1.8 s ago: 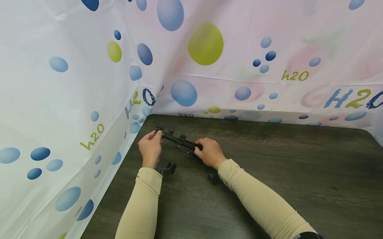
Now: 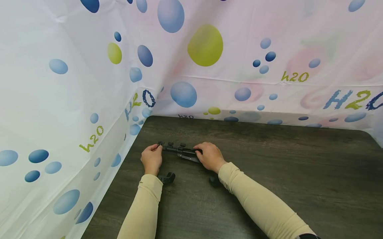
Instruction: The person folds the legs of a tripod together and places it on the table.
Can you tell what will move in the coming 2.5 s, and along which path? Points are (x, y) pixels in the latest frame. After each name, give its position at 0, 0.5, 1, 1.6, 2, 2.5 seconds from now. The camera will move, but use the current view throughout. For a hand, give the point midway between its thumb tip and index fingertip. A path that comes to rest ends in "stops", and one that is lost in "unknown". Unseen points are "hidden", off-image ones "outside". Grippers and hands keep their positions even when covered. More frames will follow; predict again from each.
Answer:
right hand: (194, 151) (194, 151) (194, 152) (194, 152) (194, 153) (202, 153)

